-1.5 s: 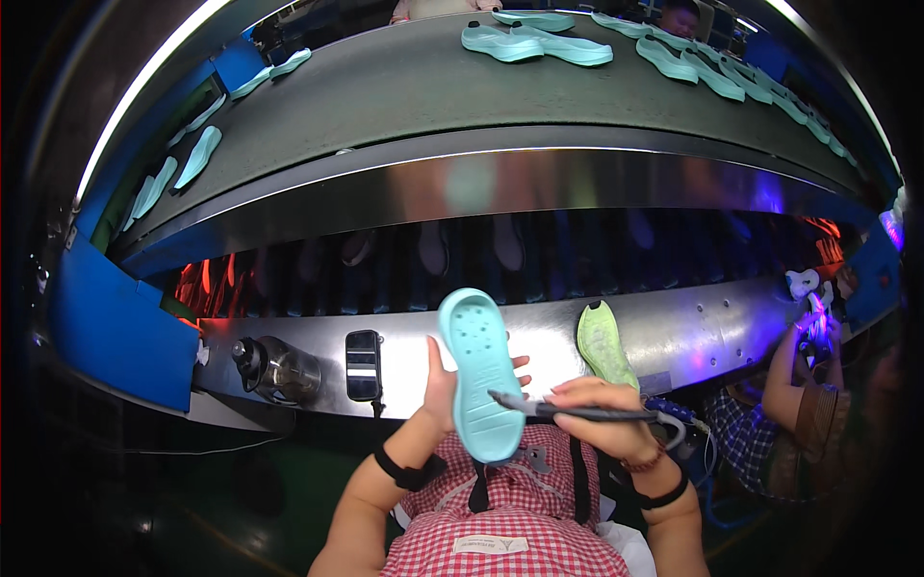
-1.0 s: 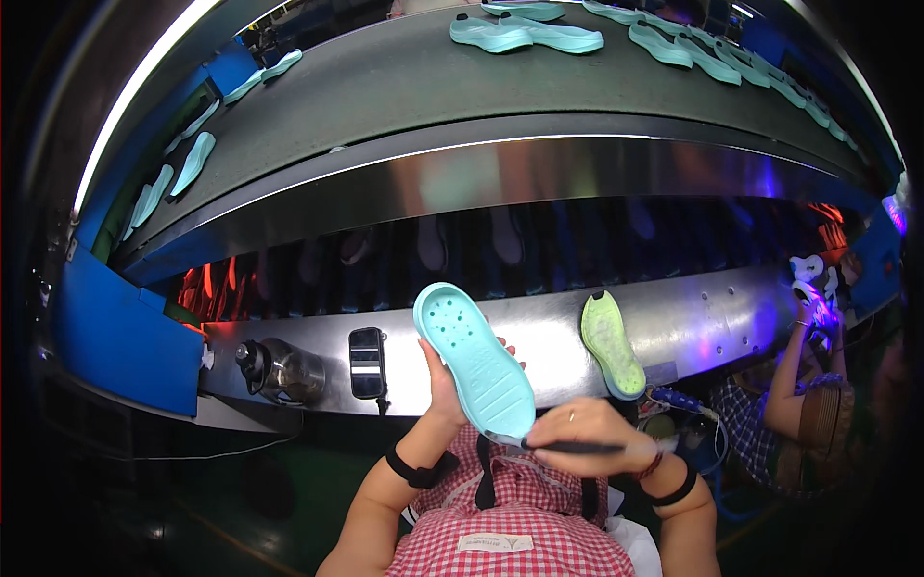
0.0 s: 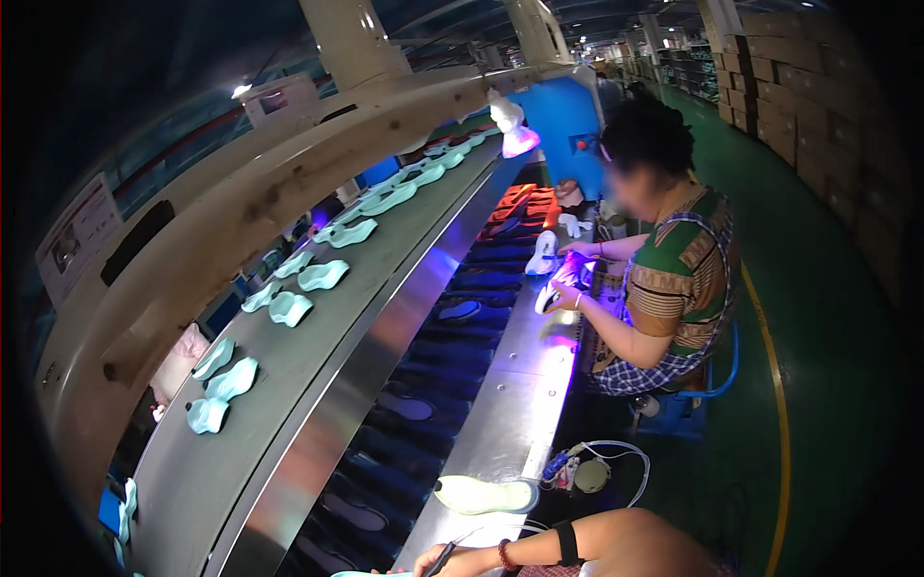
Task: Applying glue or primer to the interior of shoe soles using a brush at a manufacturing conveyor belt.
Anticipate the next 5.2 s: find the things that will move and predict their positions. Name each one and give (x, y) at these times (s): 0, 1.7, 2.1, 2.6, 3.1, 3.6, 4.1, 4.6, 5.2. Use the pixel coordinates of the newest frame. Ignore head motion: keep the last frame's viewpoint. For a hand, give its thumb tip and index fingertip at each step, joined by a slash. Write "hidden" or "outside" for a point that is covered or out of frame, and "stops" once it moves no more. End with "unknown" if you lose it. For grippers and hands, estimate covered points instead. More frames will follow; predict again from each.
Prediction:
black-handled glue brush with tube: hidden outside outside outside outside outside (483, 562) (457, 562) (419, 555)
light blue shoe sole: (368, 574) outside outside outside (352, 576) outside outside (419, 568) (406, 569)
left hand: outside/(362, 548) outside/(349, 576) outside outside outside/(367, 576) outside/(436, 575) outside outside/(424, 570) outside/(415, 567)

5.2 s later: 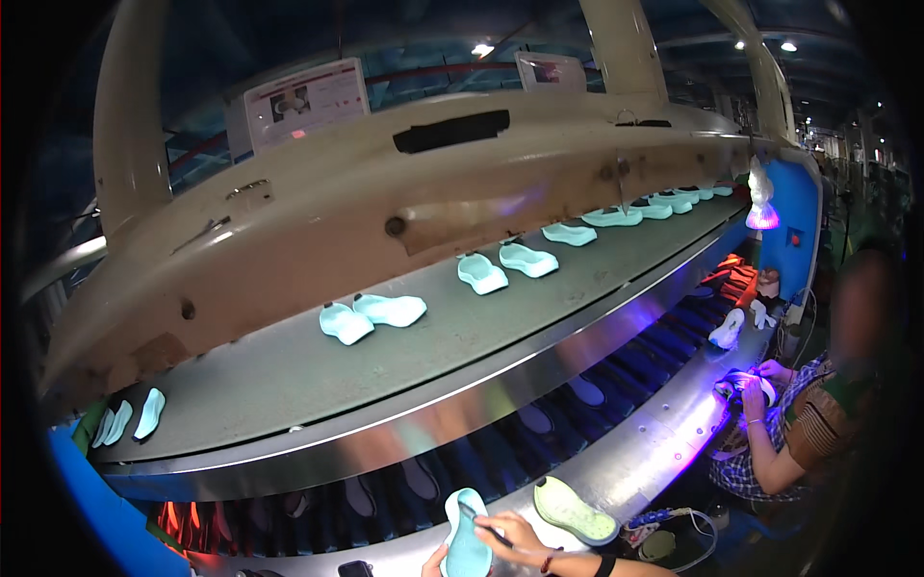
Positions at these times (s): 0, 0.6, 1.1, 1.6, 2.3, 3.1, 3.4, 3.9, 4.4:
black-handled glue brush with tube: (488, 528) (539, 496) (567, 478) (551, 497) (545, 527) (536, 519) (523, 507) (512, 532) (500, 518)
light blue shoe sole: (466, 534) (422, 558) (213, 474) (172, 416) (183, 413) stops
light blue shoe sole: (345, 323) (345, 323) (345, 323) (345, 323) (324, 357) (296, 405) (316, 485) (481, 556) (493, 561)
left hand: (446, 545)/(467, 536) (401, 576)/(424, 564) (193, 497)/(215, 466) (181, 411)/(198, 406) (367, 337)/(357, 318) (282, 433)/(274, 429) (305, 535)/(324, 511) (418, 552)/(469, 529) (435, 554)/(488, 533)
right hand: (481, 536)/(478, 525) (566, 475)/(547, 479) (580, 461)/(564, 464) (603, 470)/(585, 475) (565, 505)/(547, 514) (552, 502)/(531, 514) (527, 514)/(519, 502) (512, 539)/(504, 529) (498, 523)/(491, 515)

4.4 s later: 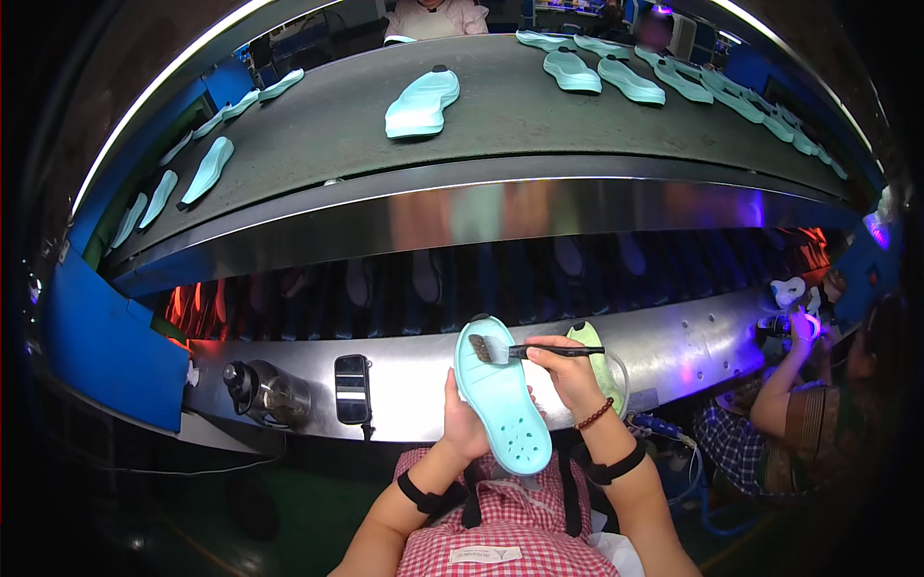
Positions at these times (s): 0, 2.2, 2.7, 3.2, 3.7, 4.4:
black-handled glue brush with tube: (536, 351) (539, 410) (556, 460) (575, 464) (565, 459) (531, 458)
light blue shoe sole: (501, 395) (437, 345) (522, 368) (521, 410) (496, 388) (461, 380)
left hand: (450, 368)/(515, 362) (386, 375)/(460, 336) (467, 374)/(509, 374) (472, 394)/(505, 403) (413, 374)/(450, 378) (388, 355)/(462, 339)
right hand: (532, 355)/(527, 343) (536, 423)/(528, 404) (551, 478)/(535, 465) (575, 471)/(554, 470) (564, 472)/(552, 460) (525, 459)/(515, 451)

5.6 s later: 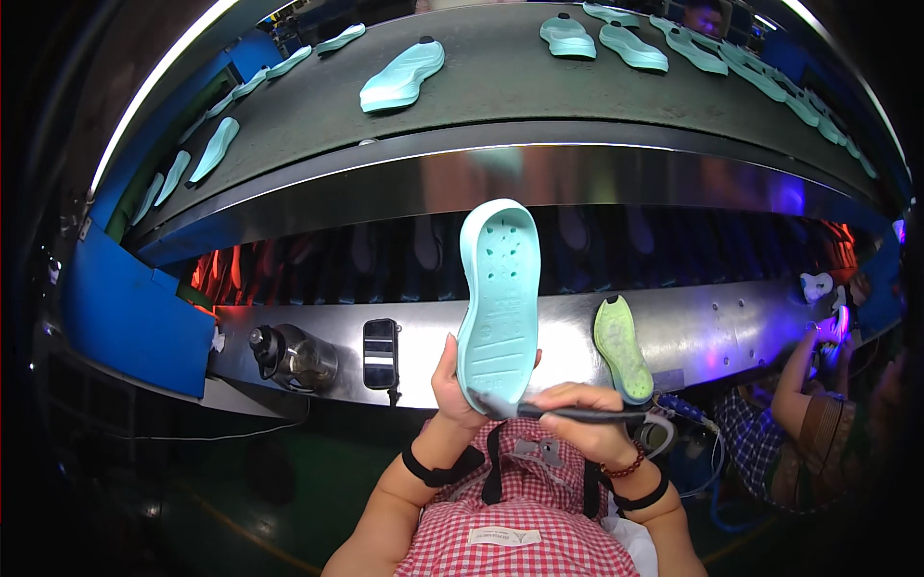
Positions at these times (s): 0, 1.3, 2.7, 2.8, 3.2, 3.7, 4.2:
black-handled glue brush with tube: (560, 413) (579, 415) (529, 354) (521, 363) (518, 332) (598, 376) (599, 349)
light blue shoe sole: (498, 309) (554, 358) (446, 322) (455, 324) (458, 335) (395, 302) (252, 121)
left hand: (451, 335)/(505, 312) (522, 341)/(546, 348) (417, 328)/(460, 316) (424, 332)/(467, 321) (437, 342)/(470, 328) (361, 338)/(401, 307) (320, 104)/(296, 103)
right hand: (545, 415)/(541, 396) (577, 426)/(560, 420) (523, 364)/(518, 347) (517, 371)/(509, 356) (511, 342)/(509, 328) (599, 388)/(598, 368) (608, 351)/(609, 340)

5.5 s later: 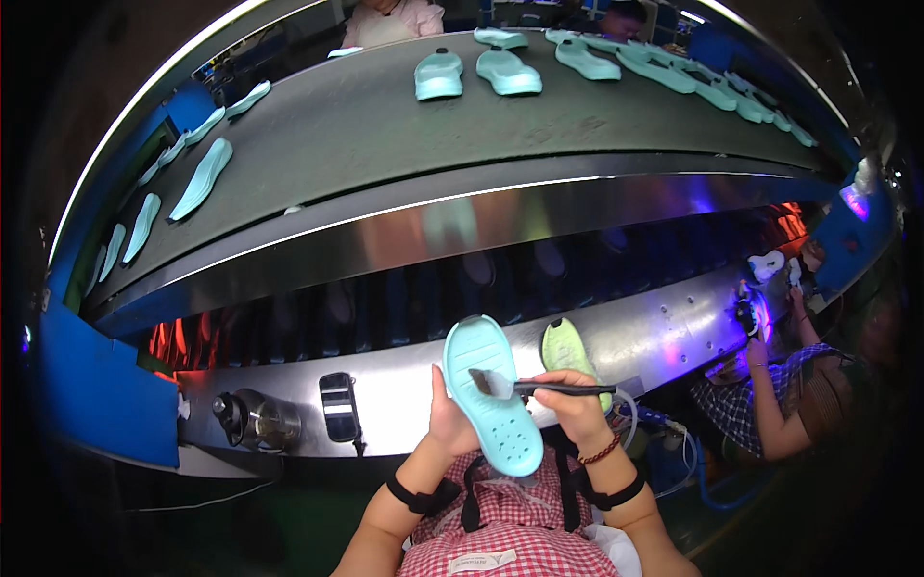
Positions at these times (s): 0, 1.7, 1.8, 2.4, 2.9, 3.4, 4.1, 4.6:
black-handled glue brush with tube: (541, 387) (537, 459) (539, 435) (538, 412) (527, 444) (549, 454) (578, 423) (572, 452)
light blue shoe sole: (491, 395) (428, 385) (424, 380) (415, 364) (461, 358) (518, 419) (478, 420) (471, 417)
left hand: (431, 368)/(499, 358) (365, 375)/(437, 344) (361, 372)/(434, 340) (336, 372)/(423, 323) (412, 384)/(465, 363) (482, 410)/(510, 404) (416, 409)/(449, 395) (386, 390)/(416, 397)
right hand: (538, 397)/(534, 380) (518, 457)/(510, 444) (522, 443)/(514, 431) (530, 434)/(521, 418) (524, 456)/(509, 440) (555, 469)/(538, 463) (572, 442)/(561, 431) (565, 466)/(552, 453)

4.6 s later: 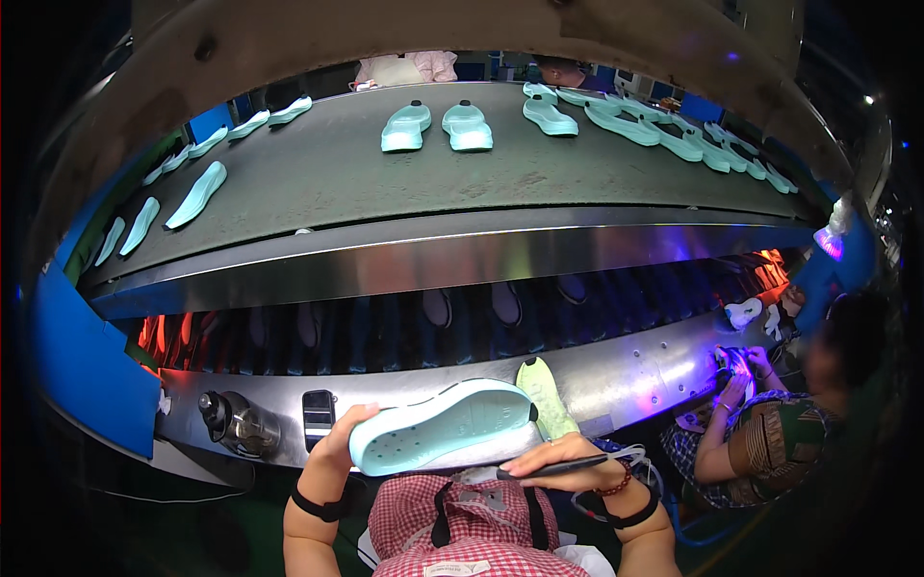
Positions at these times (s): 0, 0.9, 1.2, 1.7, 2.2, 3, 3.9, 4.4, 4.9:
black-handled glue brush with tube: (534, 470) (485, 458) (504, 428) (510, 459) (507, 470) (500, 445) (514, 458) (527, 458) (542, 438)
light blue shoe sole: (440, 427) (423, 404) (433, 401) (400, 398) (403, 394) (443, 363) (465, 342) (502, 418) (478, 413)
left hand: (366, 400)/(392, 411) (366, 387)/(428, 370) (364, 380)/(433, 356) (331, 389)/(404, 360) (326, 400)/(407, 359) (397, 394)/(450, 368) (410, 375)/(452, 346) (473, 404)/(493, 405) (456, 403)/(476, 400)
right hand: (528, 483)/(515, 470) (480, 461)/(471, 447) (487, 448)/(476, 431) (497, 469)/(484, 452) (496, 476)/(481, 461) (498, 454)/(488, 441) (506, 476)/(493, 462) (535, 468)/(508, 467) (550, 446)/(530, 440)

